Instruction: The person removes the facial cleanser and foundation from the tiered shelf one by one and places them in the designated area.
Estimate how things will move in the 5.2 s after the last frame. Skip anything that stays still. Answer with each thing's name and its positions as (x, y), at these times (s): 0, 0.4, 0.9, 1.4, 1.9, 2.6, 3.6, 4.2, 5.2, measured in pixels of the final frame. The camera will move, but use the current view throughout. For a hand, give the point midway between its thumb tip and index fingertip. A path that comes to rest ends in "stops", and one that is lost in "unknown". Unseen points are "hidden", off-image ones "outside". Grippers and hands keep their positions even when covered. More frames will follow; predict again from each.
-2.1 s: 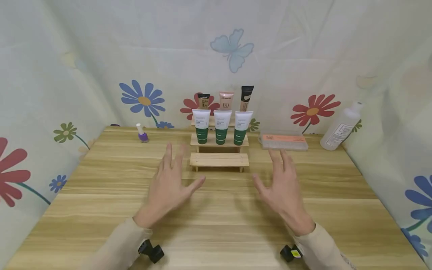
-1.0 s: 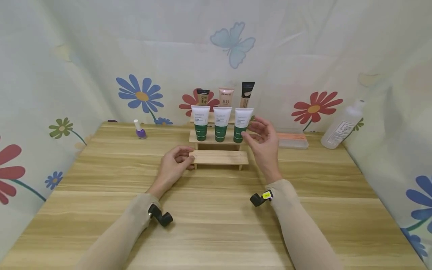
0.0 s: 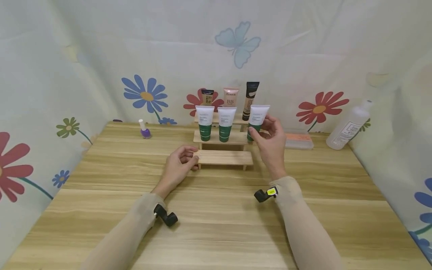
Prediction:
white and green facial cleanser tube: (257, 123) (278, 116) (312, 113) (337, 128) (342, 153) (334, 165) (331, 169) (334, 177) (334, 177)
right hand: (251, 122) (271, 115) (303, 112) (328, 126) (334, 150) (328, 162) (331, 163) (328, 145) (264, 126)

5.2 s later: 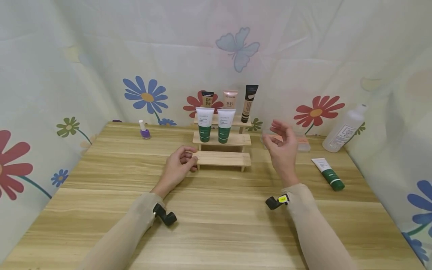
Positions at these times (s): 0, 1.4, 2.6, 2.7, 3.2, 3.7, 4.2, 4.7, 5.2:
white and green facial cleanser tube: (225, 126) (225, 125) (291, 131) (294, 133) (310, 149) (311, 163) (305, 169) stops
right hand: (263, 127) (221, 126) (284, 131) (287, 133) (304, 150) (305, 162) (299, 166) stops

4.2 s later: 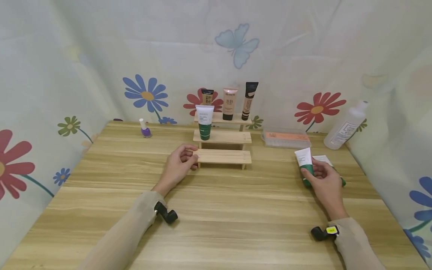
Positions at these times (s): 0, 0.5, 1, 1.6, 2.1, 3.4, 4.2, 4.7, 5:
right hand: (300, 164) (299, 165) (302, 165) (304, 163) (306, 160) (235, 120) (202, 121) stops

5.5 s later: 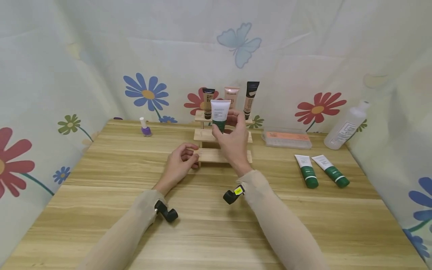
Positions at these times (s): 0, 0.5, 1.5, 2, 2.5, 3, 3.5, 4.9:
white and green facial cleanser tube: (219, 117) (248, 116) (281, 144) (281, 159) (277, 165) (280, 167) stops
right hand: (216, 119) (243, 119) (277, 145) (276, 159) (273, 162) (277, 161) (277, 158) (245, 103)

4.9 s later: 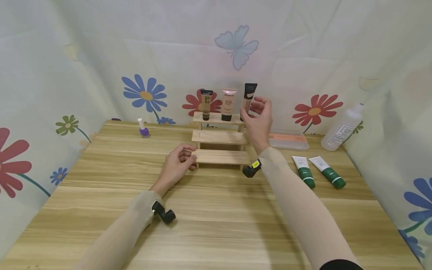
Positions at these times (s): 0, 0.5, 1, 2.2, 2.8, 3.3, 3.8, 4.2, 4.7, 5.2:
black and beige foundation tube: (247, 101) (249, 101) (261, 105) (334, 147) (343, 180) (346, 197) (353, 210) (350, 213) (349, 214) (350, 219)
right hand: (243, 104) (243, 105) (254, 108) (325, 149) (335, 178) (339, 196) (345, 210) (343, 213) (344, 213) (358, 205)

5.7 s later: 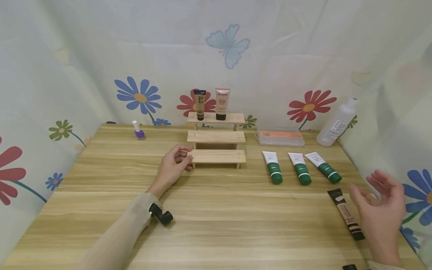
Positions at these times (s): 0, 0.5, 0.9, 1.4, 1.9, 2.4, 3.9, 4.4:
pink BB cream tube: (222, 104) (222, 104) (222, 104) (222, 104) (222, 103) (222, 103) (238, 102) (262, 106)
right hand: (354, 177) (311, 132) (268, 119) (234, 108) (220, 104) (217, 104) (233, 104) (255, 108)

